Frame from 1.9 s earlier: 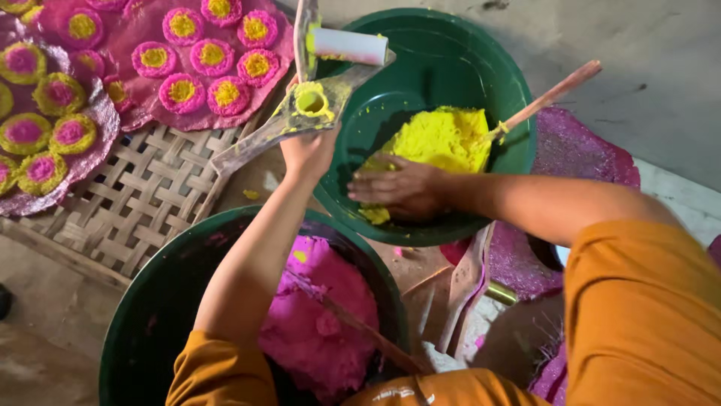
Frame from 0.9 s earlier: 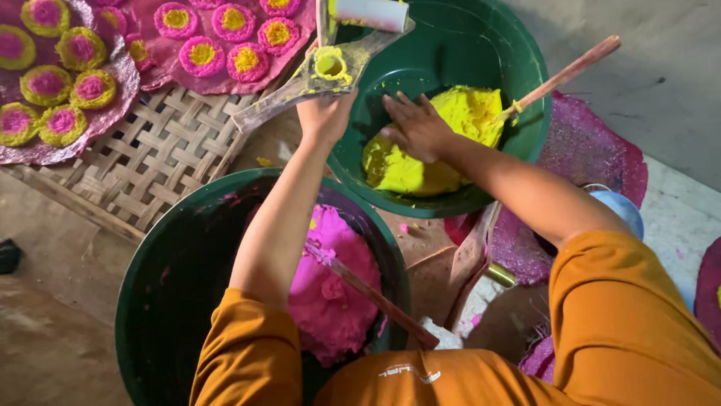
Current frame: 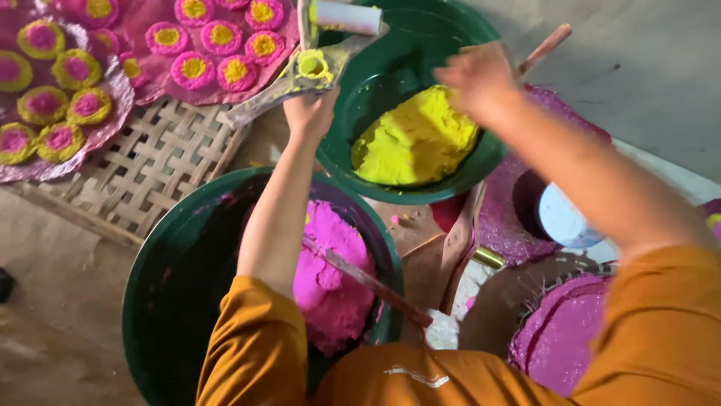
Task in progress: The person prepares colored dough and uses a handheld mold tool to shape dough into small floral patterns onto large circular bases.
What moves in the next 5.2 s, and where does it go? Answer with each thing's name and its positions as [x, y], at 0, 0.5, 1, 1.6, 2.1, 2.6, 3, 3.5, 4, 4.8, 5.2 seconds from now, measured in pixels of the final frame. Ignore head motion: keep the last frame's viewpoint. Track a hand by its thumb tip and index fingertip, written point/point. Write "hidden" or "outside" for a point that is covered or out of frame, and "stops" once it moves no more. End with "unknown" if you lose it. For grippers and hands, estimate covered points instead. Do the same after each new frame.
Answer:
wooden dough press with brass barrel: [312, 65] [315, 65] [315, 66] [372, 145] [360, 247] [378, 273] [336, 276] [397, 226] [432, 179] [545, 337] outside
yellow dough lump: [415, 140] [411, 139] [420, 134] [443, 107] stops
wooden spatula with yellow dough residue: [539, 54] [477, 121] [413, 171] [536, 195] [493, 322] [507, 303] [529, 308] [491, 247] [498, 220] [478, 144] [478, 144]
left hand: [338, 87]/[328, 75] [339, 82]/[320, 57] [336, 86]/[316, 58] [397, 156]/[383, 91] [386, 265]/[385, 221] [401, 296]/[403, 238] [377, 270]/[355, 219] [427, 239]/[422, 186] [452, 208]/[447, 170] [501, 371]/[532, 333] outside
right hand: [450, 103]/[438, 76] [458, 132]/[439, 103] [431, 187]/[426, 182] [542, 181]/[508, 181] [458, 320]/[451, 310] [455, 326]/[454, 314] [536, 365]/[538, 342] [510, 315]/[500, 278] [514, 295]/[516, 264] outside/[698, 234] outside

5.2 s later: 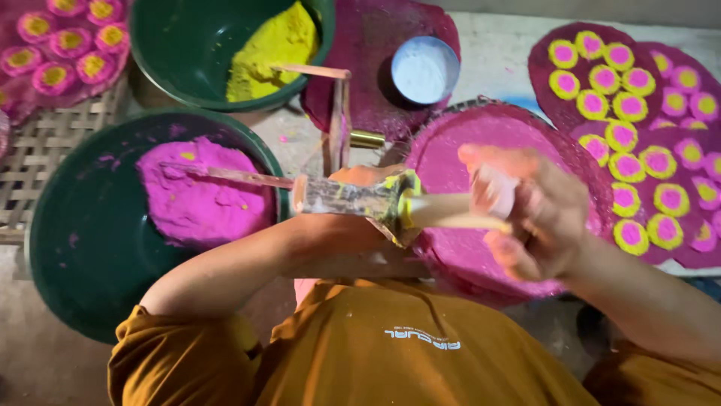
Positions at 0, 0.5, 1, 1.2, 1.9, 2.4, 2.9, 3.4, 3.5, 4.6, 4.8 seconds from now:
wooden dough press with brass barrel: [400, 205] [440, 251] [426, 196] [499, 179] [568, 190] [596, 250] [599, 228] [644, 209] [656, 204] [505, 153] [482, 151]
orange plastic ring: [311, 247] [311, 247] [320, 230] [324, 222] [416, 191] [476, 172] stops
left hand: [411, 234]/[405, 211] [443, 269]/[445, 252] [389, 219]/[389, 187] [344, 238]/[338, 215] [393, 216]/[397, 210] [379, 220]/[385, 202] [368, 227]/[370, 209] [424, 170]/[419, 155] [437, 146]/[426, 135] [400, 101]/[423, 111] [366, 108]/[391, 118]
right hand: [501, 231]/[543, 171] [468, 281]/[481, 261] [477, 257]/[439, 241] [501, 251]/[478, 225] [544, 253]/[521, 205] [556, 297]/[544, 252] [549, 281]/[540, 237] [593, 259]/[587, 218] [604, 251]/[599, 218] [552, 146]/[547, 194] [519, 149]/[533, 193]

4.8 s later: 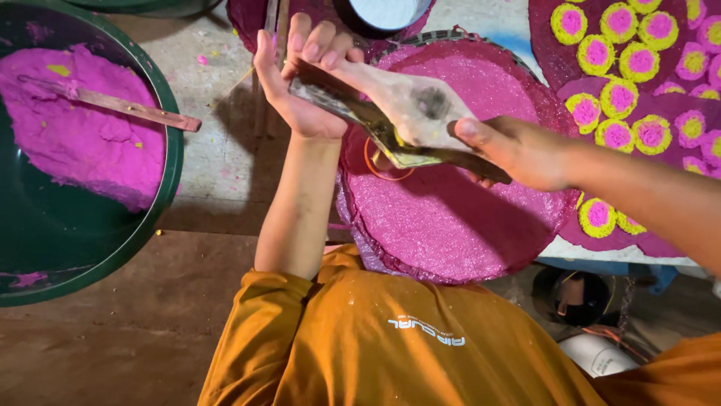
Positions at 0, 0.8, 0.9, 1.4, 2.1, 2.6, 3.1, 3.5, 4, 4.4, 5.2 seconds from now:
wooden dough press with brass barrel: [415, 118] [400, 116] [397, 122] [522, 97] [572, 100] [553, 117] [508, 120] [451, 104] [460, 108] [436, 98] [571, 139]
orange plastic ring: [389, 157] [389, 157] [389, 157] [385, 152] [414, 102] [433, 143] [433, 143] [433, 143] [433, 143] [433, 143] [424, 143]
round woven tray with pink mesh sheets: [456, 160] [456, 160] [456, 160] [456, 160] [456, 160] [452, 156] [472, 156] [470, 170] stops
left hand: [259, 37]/[296, 56] [260, 24]/[291, 44] [265, 40]/[292, 59] [393, 173]/[356, 95] [392, 97]/[355, 33] [352, 150]/[336, 114] [417, 119]/[397, 59] [362, 14]/[375, 41] [383, 39]/[391, 62] [360, 20]/[367, 46] [387, 169]/[408, 145]
right hand: [461, 122]/[475, 178] [441, 128]/[440, 161] [443, 133]/[445, 170] [581, 136]/[521, 153] [618, 161]/[534, 161] [599, 172]/[527, 160] [567, 161]/[502, 181] [492, 110]/[493, 160] [494, 118]/[514, 160] [470, 112]/[468, 122] [624, 187]/[551, 192]

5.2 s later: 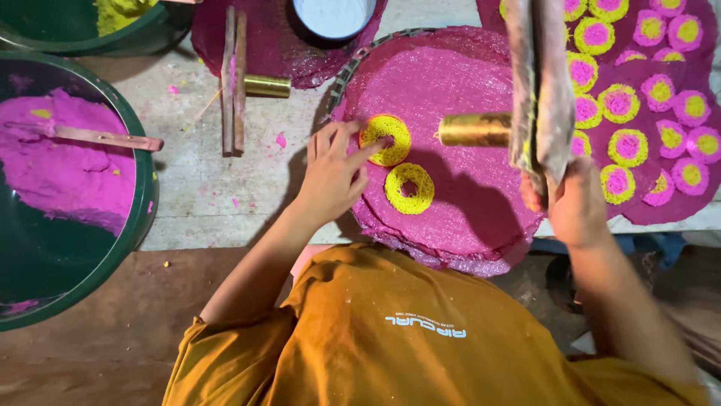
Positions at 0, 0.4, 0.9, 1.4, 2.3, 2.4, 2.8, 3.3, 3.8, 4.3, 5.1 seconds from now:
wooden dough press with brass barrel: [535, 118] [572, 149] [578, 172] [522, 191] [475, 390] [464, 385] [329, 244] [268, 189] [143, 203] [101, 216] outside
orange plastic ring: [384, 140] [380, 150] [380, 156] [394, 131] [410, 130] stops
left hand: [362, 170]/[380, 144] [365, 165]/[380, 145] [373, 175]/[380, 123] [395, 164]/[383, 87] [427, 394]/[447, 348] [423, 381]/[435, 339] [275, 264]/[299, 246] [263, 243]/[268, 232] [134, 261]/[142, 245] [84, 267]/[98, 255] outside
right hand: [591, 159]/[527, 174] [610, 205]/[538, 210] [608, 226]/[527, 227] [527, 225]/[502, 269] [546, 400]/[536, 338] [559, 403]/[547, 341] [510, 195]/[523, 189] [345, 173]/[330, 132] [108, 225]/[63, 246] [36, 245]/[9, 242] [201, 91]/[189, 69]

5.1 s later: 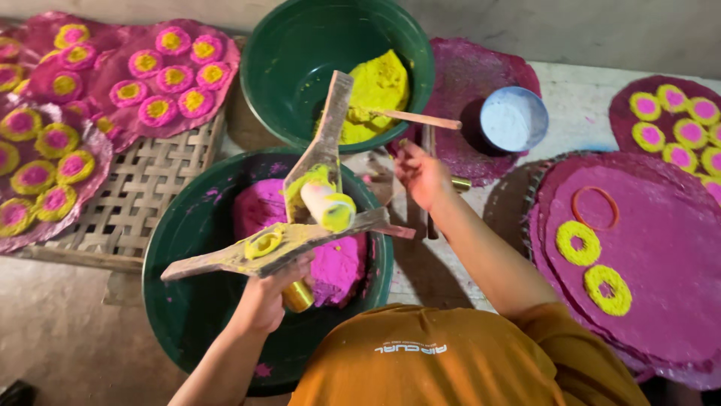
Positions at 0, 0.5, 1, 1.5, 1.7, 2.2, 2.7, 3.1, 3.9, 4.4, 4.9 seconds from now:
wooden dough press with brass barrel: [287, 231] [231, 234] [264, 160] [359, 163] [319, 119] [338, 110] [311, 87] [455, 176] [531, 219] outside outside
wooden spatula with yellow dough residue: [415, 117] [391, 105] [406, 148] [461, 173] [438, 129] [405, 132] [409, 98] [397, 62] stops
orange plastic ring: [595, 210] [595, 210] [595, 210] [595, 210] [595, 210] [595, 210] [595, 210] [595, 210] [595, 210] [595, 210] [575, 208]
round woven tray with pink mesh sheets: [636, 259] [636, 259] [636, 259] [636, 259] [636, 259] [636, 259] [636, 259] [636, 259] [636, 259] [602, 242] [668, 221]
left hand: [303, 266]/[303, 245] [262, 259]/[254, 235] [273, 157]/[248, 121] [380, 182]/[373, 151] [348, 130]/[322, 95] [352, 126]/[335, 83] [335, 120]/[333, 102] [442, 218]/[451, 190] [555, 266]/[590, 240] [529, 180]/[517, 150] [536, 223]/[561, 201]
right hand: [413, 158]/[403, 140] [399, 105]/[394, 91] [433, 151]/[411, 153] [437, 194]/[426, 180] [449, 148]/[449, 132] [410, 145]/[399, 124] [425, 98]/[410, 77] [630, 116]/[607, 5] [601, 270]/[534, 247] outside/[716, 271] outside/[707, 272]

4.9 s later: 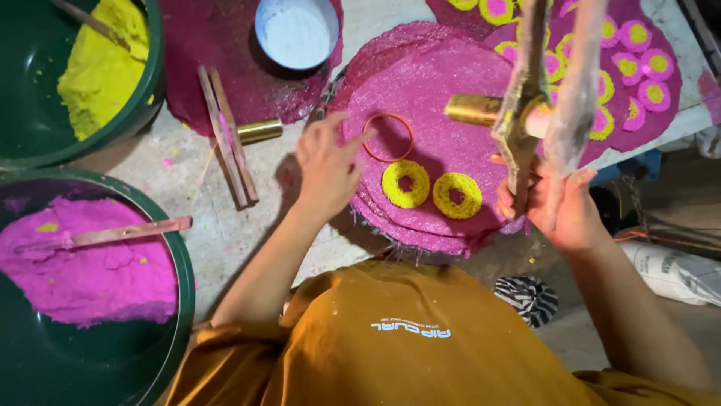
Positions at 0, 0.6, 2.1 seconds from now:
wooden dough press with brass barrel: [535, 118] [429, 138] [411, 90]
left hand: [358, 166]/[368, 136] [301, 51]/[353, 58] [308, 38]/[327, 50]
right hand: [597, 179]/[499, 161] [480, 128]/[455, 179] [445, 89]/[459, 111]

